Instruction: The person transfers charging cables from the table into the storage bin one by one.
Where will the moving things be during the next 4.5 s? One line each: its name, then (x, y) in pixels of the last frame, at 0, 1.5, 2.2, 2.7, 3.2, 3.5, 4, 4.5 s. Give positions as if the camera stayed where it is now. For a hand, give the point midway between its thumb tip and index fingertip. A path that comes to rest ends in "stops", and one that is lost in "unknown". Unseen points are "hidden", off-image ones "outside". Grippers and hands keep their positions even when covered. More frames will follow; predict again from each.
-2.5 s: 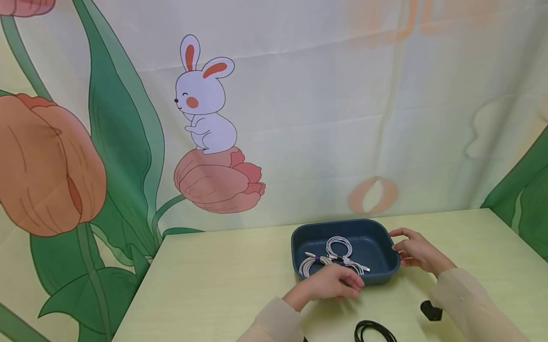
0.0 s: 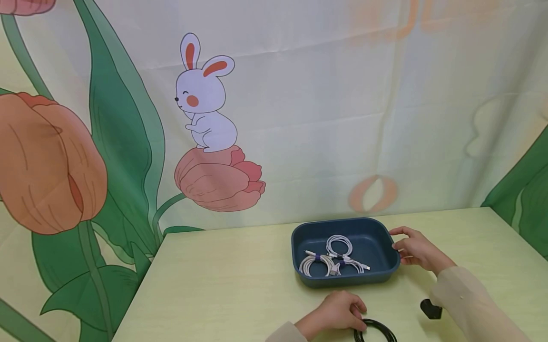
coiled black charging cable: (375, 332) (374, 332) (375, 334) (376, 335) (376, 334) (377, 331) (376, 321) (375, 310)
left hand: (349, 304) (352, 306) (353, 307) (353, 306) (354, 306) (353, 300) (351, 289) (349, 279)

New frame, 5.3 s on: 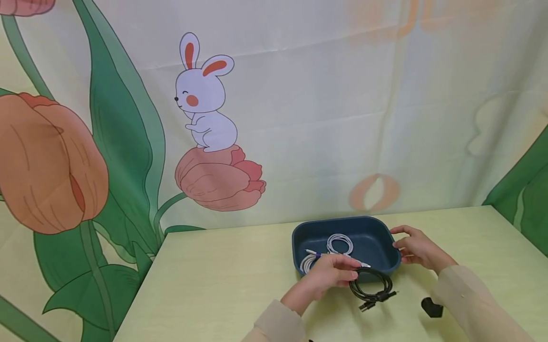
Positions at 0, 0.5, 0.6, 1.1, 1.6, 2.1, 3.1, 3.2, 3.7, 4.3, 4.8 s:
coiled black charging cable: (372, 286) (368, 271) (367, 268) (363, 255) (361, 250) (361, 246) (361, 247) (362, 247) (363, 246) (364, 247) (367, 250)
left hand: (344, 259) (340, 247) (339, 245) (335, 237) (334, 233) (336, 230) (338, 232) (338, 232) (339, 233) (341, 234) (342, 237)

